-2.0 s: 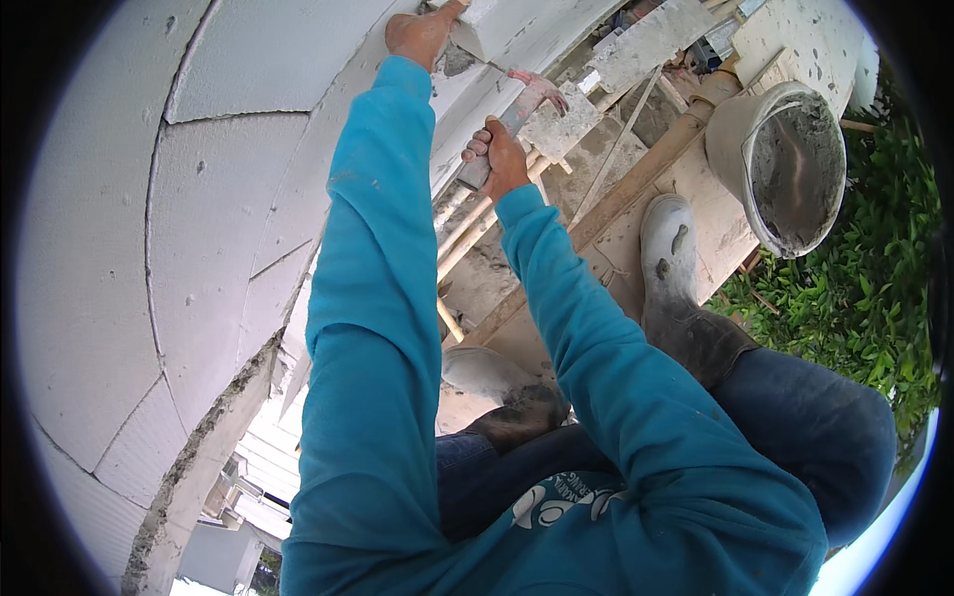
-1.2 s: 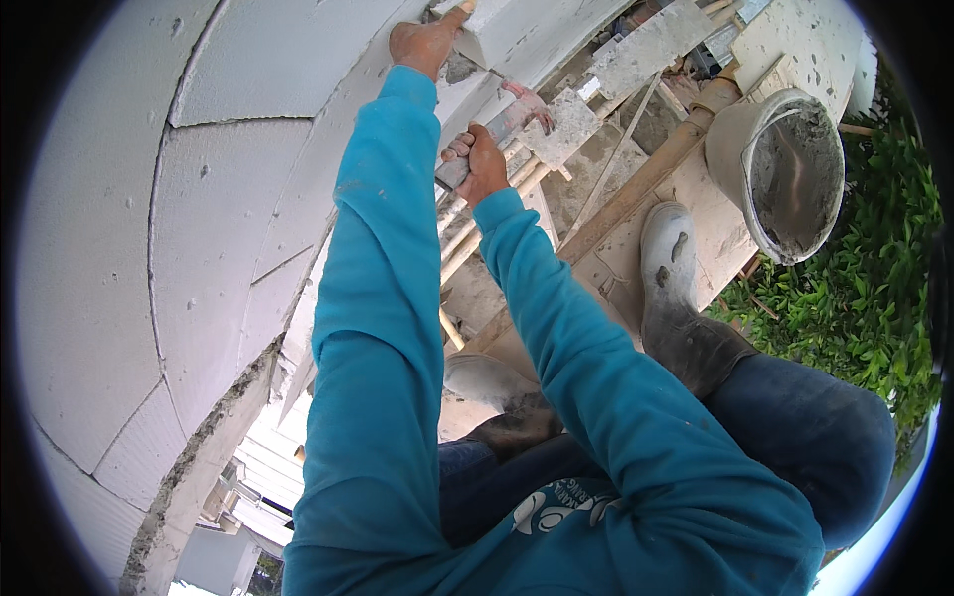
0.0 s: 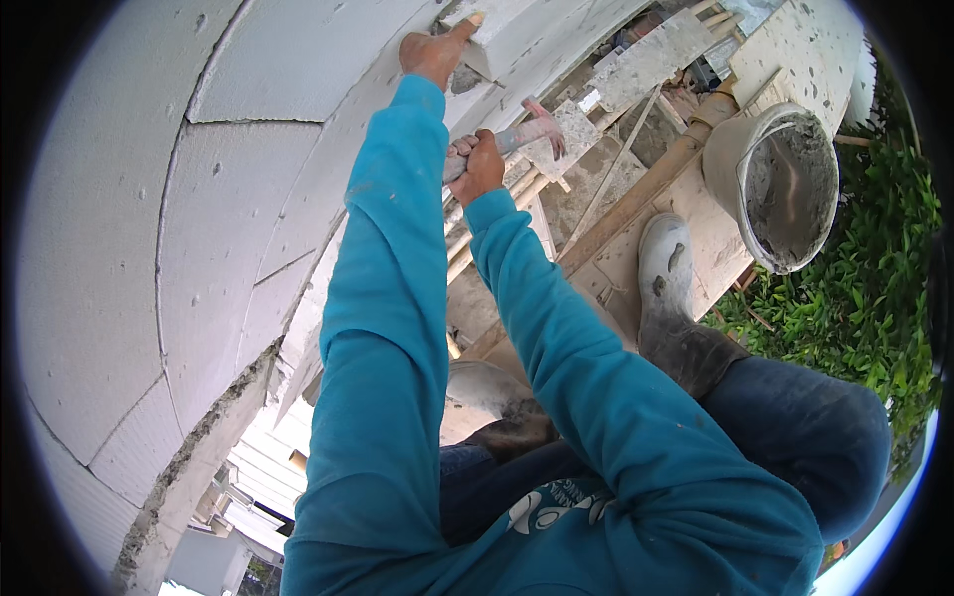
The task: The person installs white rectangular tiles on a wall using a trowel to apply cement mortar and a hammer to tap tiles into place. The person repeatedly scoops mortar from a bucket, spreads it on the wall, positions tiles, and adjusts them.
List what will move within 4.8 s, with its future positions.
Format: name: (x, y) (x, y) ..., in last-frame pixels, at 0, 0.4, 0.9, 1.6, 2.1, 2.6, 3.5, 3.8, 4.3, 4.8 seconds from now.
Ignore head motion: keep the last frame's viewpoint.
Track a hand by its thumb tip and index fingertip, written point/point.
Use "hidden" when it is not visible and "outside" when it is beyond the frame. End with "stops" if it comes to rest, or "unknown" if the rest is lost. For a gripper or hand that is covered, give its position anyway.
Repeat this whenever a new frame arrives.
claw hammer with worn red paint: (511, 139) (524, 146) (499, 128) (531, 149) (510, 135) (498, 126) (513, 120) (502, 119) (496, 121) (528, 160)
right hand: (478, 129)/(477, 136) (482, 130)/(483, 137) (466, 128)/(468, 135) (498, 130)/(496, 138) (475, 125)/(476, 134) (464, 129)/(469, 137) (477, 114)/(477, 121) (465, 121)/(467, 127) (453, 125)/(456, 131) (495, 158)/(499, 165)

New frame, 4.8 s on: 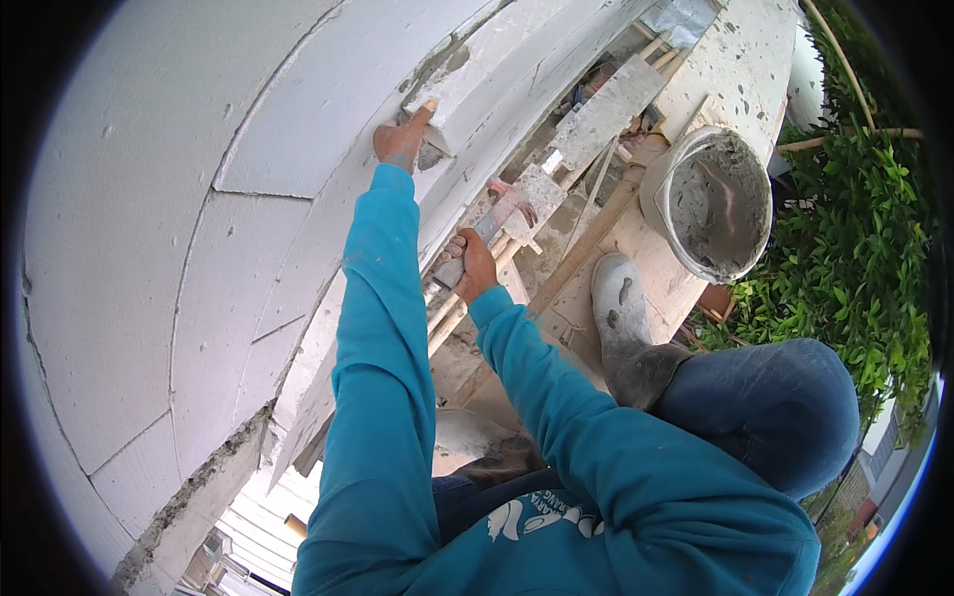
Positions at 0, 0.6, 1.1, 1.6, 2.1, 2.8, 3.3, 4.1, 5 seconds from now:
claw hammer with worn red paint: (487, 226) (492, 221) (492, 156) (533, 176) (539, 162) (554, 175) (573, 176) (584, 176) (608, 114)
thin metal pin: hidden hidden (388, 176) (428, 162) (445, 136) (490, 96) (528, 17) (558, 3) (547, 13)
left hand: (435, 103)/(417, 133) (425, 110)/(411, 135) (391, 170)/(399, 172) (414, 133)/(420, 132) (441, 129)/(432, 120) (487, 84)/(477, 75) (532, 24)/(515, 5) (549, 11)/(548, 1) (533, 26)/(534, 1)
right hand: (459, 227)/(462, 234) (463, 224)/(465, 229) (465, 161)/(466, 163) (504, 179)/(504, 182) (511, 167)/(513, 174) (524, 180)/(525, 183) (543, 183)/(545, 187) (555, 183)/(558, 189) (583, 113)/(577, 126)

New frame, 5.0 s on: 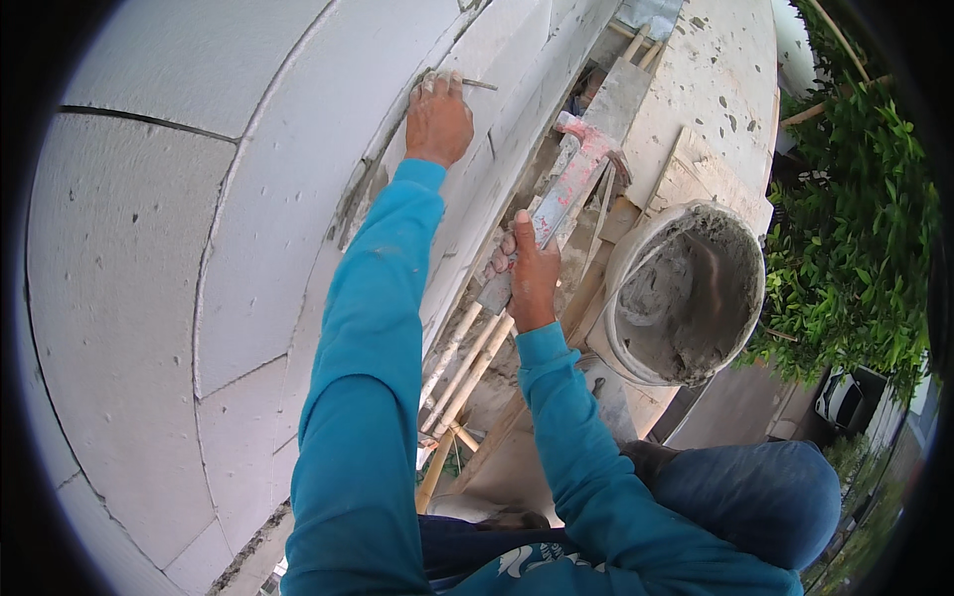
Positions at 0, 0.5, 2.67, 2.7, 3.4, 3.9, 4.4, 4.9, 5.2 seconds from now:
claw hammer with worn red paint: (553, 206) (532, 173) (555, 176) (557, 180) (491, 157) (518, 166) (542, 170) (527, 172) (520, 161)
left hand: (460, 104)/(455, 72) (442, 110)/(447, 77) (435, 112)/(440, 78) (435, 112)/(440, 78) (427, 115)/(434, 78) (430, 114)/(443, 74) (434, 107)/(444, 72) stops
right hand: (522, 215)/(521, 227) (492, 173)/(494, 185) (495, 169)/(498, 182) (504, 165)/(505, 180) (456, 179)/(465, 184) (474, 173)/(480, 181) (495, 163)/(499, 173) (470, 172)/(474, 175) (464, 169)/(472, 174)

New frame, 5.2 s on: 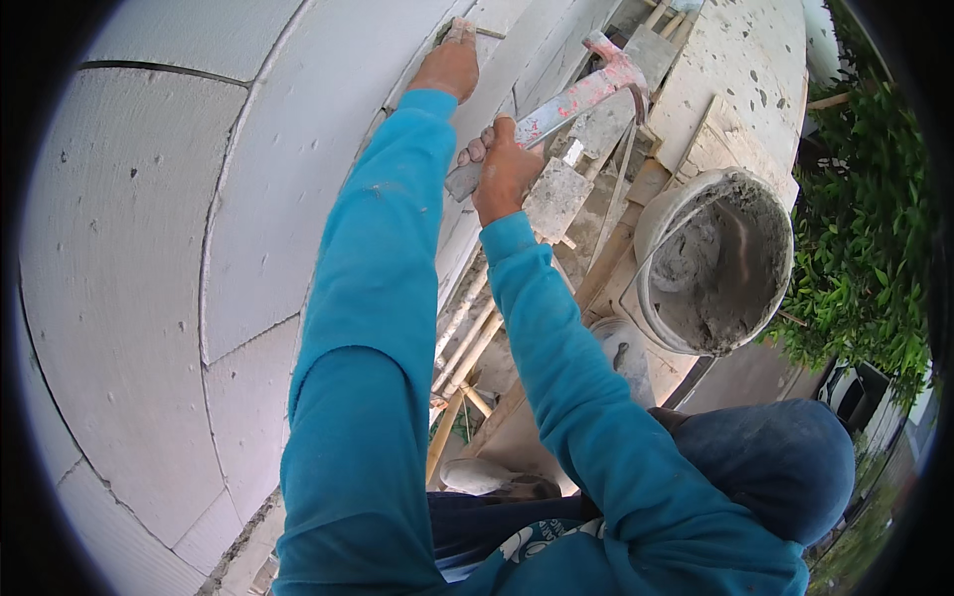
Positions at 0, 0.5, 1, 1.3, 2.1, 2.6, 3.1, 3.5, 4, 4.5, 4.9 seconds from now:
claw hammer with worn red paint: (549, 116) (502, 113) (554, 122) (544, 117) outside (777, 9) (726, 118) stops
left hand: (458, 57)/(463, 25) (458, 56)/(464, 21) (440, 135)/(427, 99) (429, 153)/(422, 112) (408, 159)/(403, 117) (422, 158)/(421, 119) (342, 378)/(335, 345) (337, 512)/(318, 497) (387, 575)/(379, 573) outside outside
right hand: (492, 121)/(499, 127) (468, 130)/(478, 133) (493, 127)/(500, 129) (486, 123)/(495, 126) outside (785, 50)/(787, 40) (757, 156)/(760, 138) (780, 98)/(779, 94) (422, 6)/outside (218, 297)/(206, 284) (233, 318)/(224, 309)

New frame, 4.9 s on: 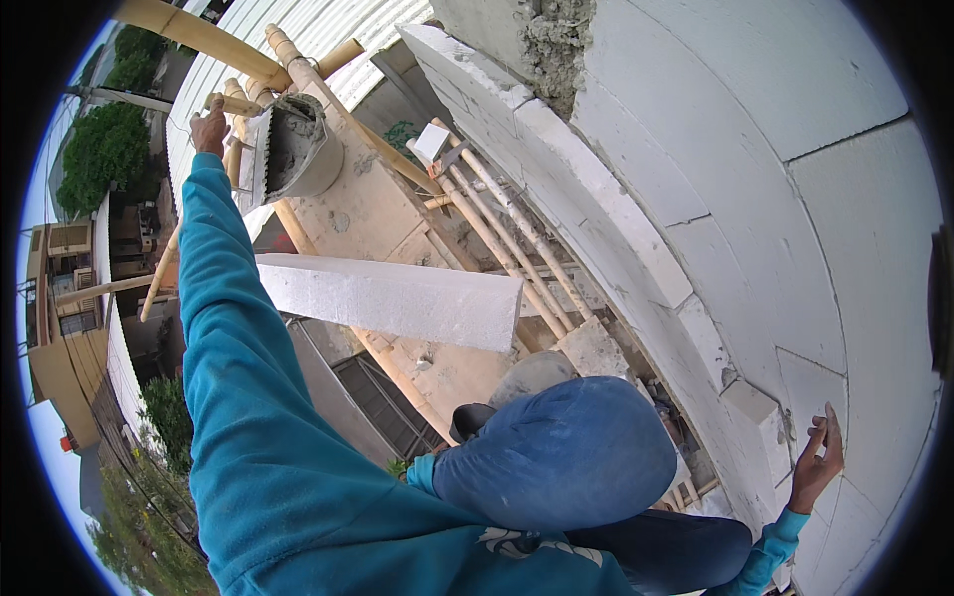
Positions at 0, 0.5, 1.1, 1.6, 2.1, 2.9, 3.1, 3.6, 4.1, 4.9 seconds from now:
white mortar bucket: (654, 561) (654, 561) (654, 561) (654, 561) (654, 561) (650, 566) (647, 561) (648, 559) (643, 554) (662, 543)
wooden-handled pointed trowel: (238, 106) (218, 114) (176, 74) (551, 135) (727, 444) outside outside (666, 580) (664, 593) (678, 588)
left hand: (221, 91)/(199, 115) (205, 94)/(205, 103) (150, 41)/(140, 63) (521, 30)/(522, 10) (663, 454)/(686, 484) (644, 555)/(658, 521) (652, 553)/(661, 523) (651, 545)/(665, 529) (643, 541)/(655, 515) (662, 517)/(686, 515)
right hand: (824, 426)/(829, 405) (810, 435)/(818, 411) (808, 436)/(818, 413) (758, 405)/(758, 393) (725, 441)/(693, 416) outside outside (646, 590)/(651, 592) outside (641, 589)/(655, 590)

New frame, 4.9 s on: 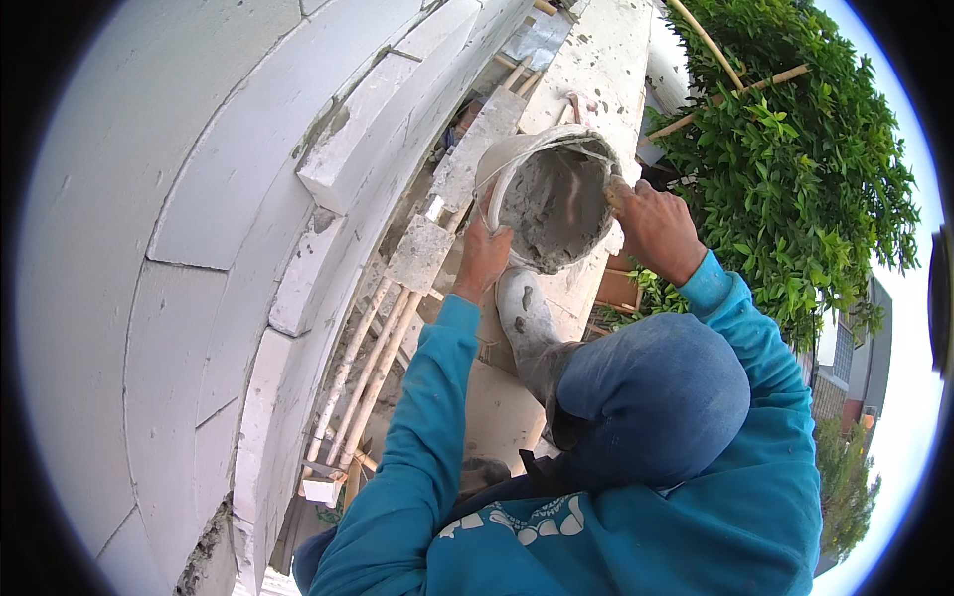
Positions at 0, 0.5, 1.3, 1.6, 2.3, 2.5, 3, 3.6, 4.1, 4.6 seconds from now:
white mortar bucket: (549, 197) (542, 210) (545, 199) (531, 194) (535, 199) (528, 200) (527, 195) (533, 191) (511, 188) (403, 215)
wooden-handled pointed trowel: (607, 168) (568, 239) (601, 191) (568, 223) (570, 207) (556, 224) (563, 207) (541, 198) (592, 205) (587, 251)
left hand: (507, 232)/(496, 188) (498, 230)/(498, 181) (509, 192)/(494, 160) (488, 187)/(471, 160) (493, 187)/(480, 163) (480, 190)/(469, 174) (484, 191)/(469, 171) (492, 190)/(476, 167) (467, 205)/(451, 167) (367, 241)/(337, 199)
right hand: (621, 220)/(619, 195) (623, 292)/(603, 250) (618, 248)/(616, 216) (616, 274)/(600, 239) (589, 265)/(590, 234) (589, 275)/(580, 246) (598, 266)/(589, 232) (565, 259)/(569, 223) (596, 274)/(611, 245) (601, 309)/(600, 295)

